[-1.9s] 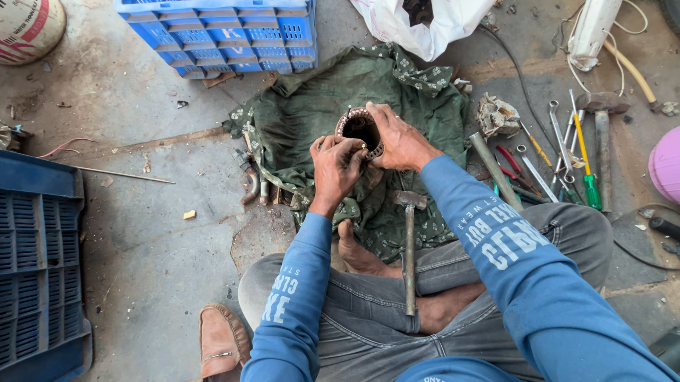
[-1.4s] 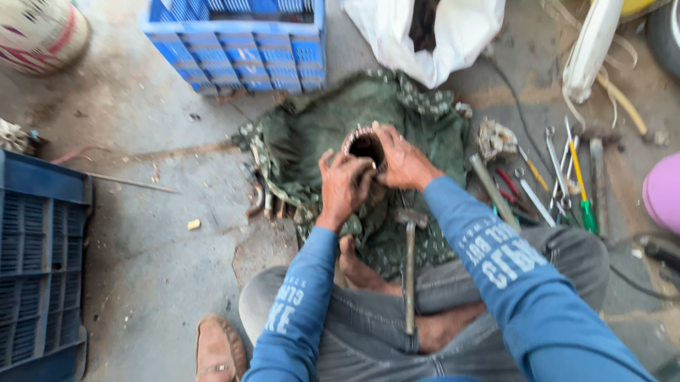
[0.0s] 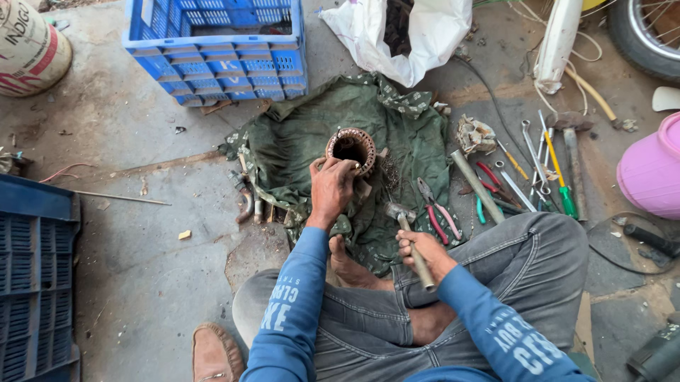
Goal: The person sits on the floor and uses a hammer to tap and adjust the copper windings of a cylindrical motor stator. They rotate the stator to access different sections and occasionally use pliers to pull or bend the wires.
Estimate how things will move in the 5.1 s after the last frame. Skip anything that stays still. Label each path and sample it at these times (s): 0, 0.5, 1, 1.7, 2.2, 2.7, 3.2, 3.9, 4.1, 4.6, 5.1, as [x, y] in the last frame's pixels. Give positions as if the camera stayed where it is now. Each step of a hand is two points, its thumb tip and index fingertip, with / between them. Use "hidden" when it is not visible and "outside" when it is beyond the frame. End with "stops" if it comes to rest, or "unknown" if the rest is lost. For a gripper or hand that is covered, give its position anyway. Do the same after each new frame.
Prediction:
small sledge hammer: [410, 240] [400, 205] [384, 202] [398, 209] [403, 208] [410, 208] [401, 213] [399, 267] [394, 272] [366, 273] [366, 273]
left hand: [353, 171]/[356, 165] [352, 175]/[357, 170] [353, 175]/[356, 171] [361, 175]/[355, 165] [353, 172]/[352, 164] [349, 168]/[349, 161] [351, 164]/[348, 159] [325, 160]/[322, 167] [348, 177]/[324, 166] [353, 186]/[327, 131] [351, 182]/[338, 140]
right hand: [394, 231]/[393, 236] [400, 227]/[405, 195] [390, 224]/[391, 194] [407, 233]/[409, 201] [409, 236]/[411, 205] [411, 238]/[414, 207] [409, 241]/[411, 208] [395, 266]/[399, 269] [389, 271]/[402, 265] [360, 190]/[367, 157] [351, 172]/[353, 158]

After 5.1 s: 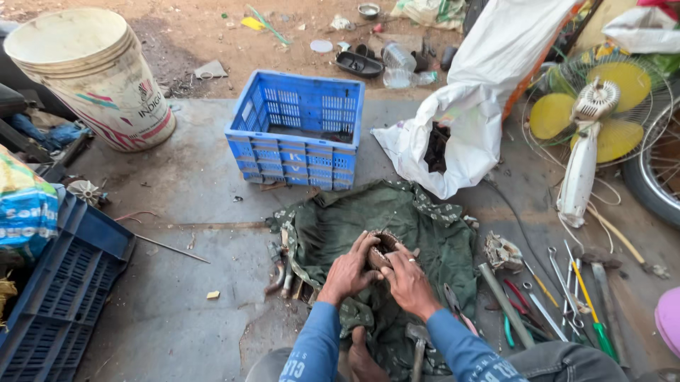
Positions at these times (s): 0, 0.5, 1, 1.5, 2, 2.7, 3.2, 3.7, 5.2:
left hand: [383, 277]/[378, 236] [383, 277]/[377, 239] [383, 277]/[374, 241] [378, 269]/[371, 237] [380, 274]/[375, 238] [382, 265]/[375, 238] [383, 265]/[375, 239] [380, 263]/[375, 235] [383, 272]/[368, 225]
right hand: [384, 267]/[387, 255] [383, 263]/[387, 262] [382, 263]/[386, 264] [381, 261]/[386, 258] [386, 265]/[390, 257] [380, 270]/[385, 251] [381, 269]/[386, 253] [385, 278]/[391, 248] [385, 269]/[403, 238]

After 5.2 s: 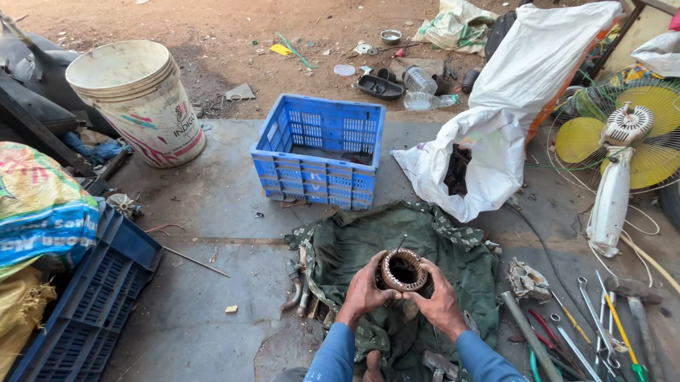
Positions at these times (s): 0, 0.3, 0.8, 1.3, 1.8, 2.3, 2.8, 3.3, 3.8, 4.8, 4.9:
small sledge hammer: [439, 369] [439, 369] [439, 369] [439, 369] [439, 369] [439, 369] outside outside outside [469, 345] [473, 321]
left hand: [401, 295]/[386, 247] [402, 295]/[388, 247] [401, 297]/[389, 249] [399, 298]/[388, 250] [402, 295]/[389, 248] [378, 270]/[364, 258] [376, 285]/[386, 270] [400, 289]/[401, 269] [405, 288]/[409, 281] [409, 295]/[406, 290] [410, 296]/[406, 291]
right hand: [403, 293]/[421, 262] [403, 294]/[423, 254] [402, 296]/[421, 255] [401, 296]/[423, 251] [400, 295]/[423, 250] [420, 329]/[444, 295] outside/[449, 364] outside/[447, 369] outside/[446, 373] [441, 366]/[439, 358] [446, 356]/[450, 334]

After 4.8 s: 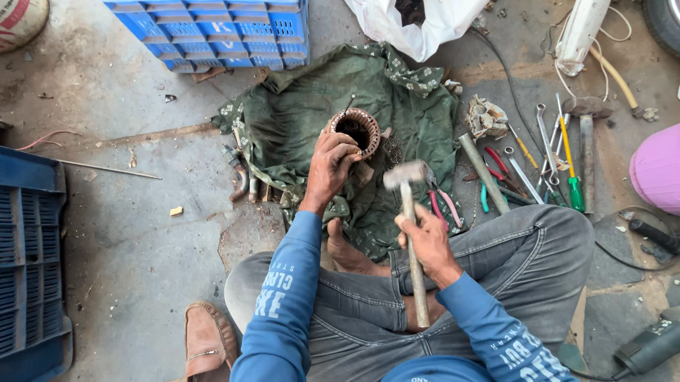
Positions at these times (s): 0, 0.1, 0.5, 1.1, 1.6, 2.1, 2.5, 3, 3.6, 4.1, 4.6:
small sledge hammer: [410, 225] [409, 207] [373, 195] [364, 194] [357, 205] [358, 201] [366, 194] [384, 208] [404, 236] [401, 242] [404, 242]
left hand: [359, 156]/[356, 151] [360, 157]/[356, 152] [360, 157]/[356, 152] [356, 158]/[355, 153] [357, 159]/[357, 151] [355, 165]/[353, 143] [355, 166]/[349, 138] [358, 158]/[355, 150] [348, 145]/[348, 144] [351, 152]/[348, 144] [352, 153]/[352, 147]
right hand: [397, 216]/[395, 209] [401, 208]/[404, 187] [384, 195]/[388, 161] [383, 198]/[384, 164] [384, 195]/[385, 162] [387, 194]/[391, 163] [382, 196]/[383, 164] [395, 206]/[402, 176] [404, 237]/[407, 210] stops

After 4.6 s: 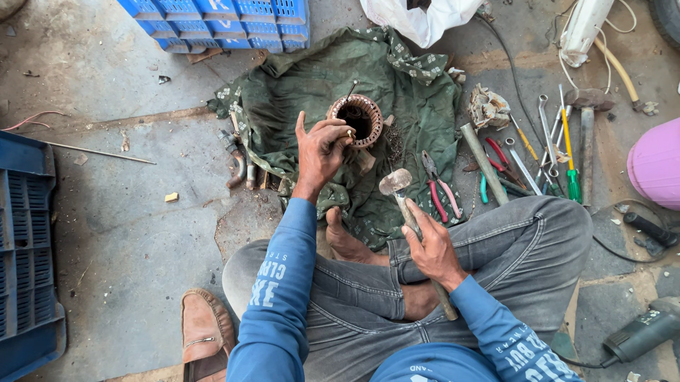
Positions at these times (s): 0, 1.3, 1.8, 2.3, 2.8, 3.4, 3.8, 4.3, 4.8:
small sledge hammer: [412, 227] [399, 179] [397, 177] [397, 174] [386, 175] [387, 173] [396, 185] [386, 181] [391, 179]
left hand: [352, 139]/[353, 134] [351, 139]/[351, 135] [349, 143]/[353, 135] [349, 141]/[351, 137] [347, 142]/[351, 137] [348, 147]/[350, 131] [356, 153]/[350, 133] [349, 151]/[346, 128] [331, 140]/[342, 122]
right hand: [405, 228]/[408, 199] [390, 183]/[395, 150] [389, 185]/[392, 149] [389, 182]/[391, 149] [381, 185]/[377, 152] [380, 183]/[380, 151] [385, 188]/[388, 159] stops

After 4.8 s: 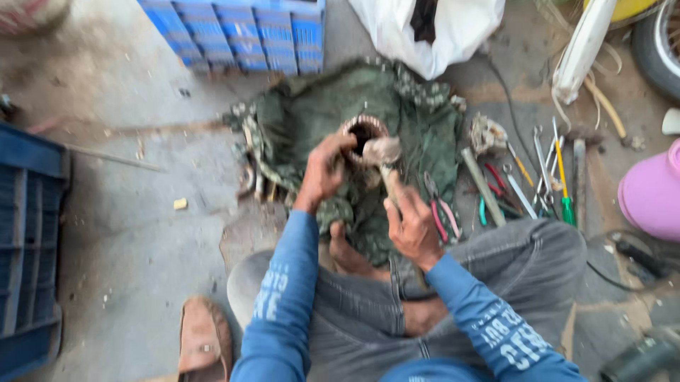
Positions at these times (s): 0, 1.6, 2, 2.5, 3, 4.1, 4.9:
small sledge hammer: [396, 196] [395, 256] [393, 257] [393, 260] [393, 262] [393, 261] [409, 217]
left hand: [340, 158]/[352, 141] outside [368, 161]/[366, 152] [362, 163]/[361, 155] [354, 152]/[353, 143] [346, 152]/[355, 139] [348, 154]/[347, 128]
right hand: [388, 201]/[393, 173] [386, 240]/[391, 223] [383, 238]/[389, 225] [384, 242]/[388, 229] [385, 243]/[389, 229] [385, 243]/[391, 229] [401, 213]/[414, 184]

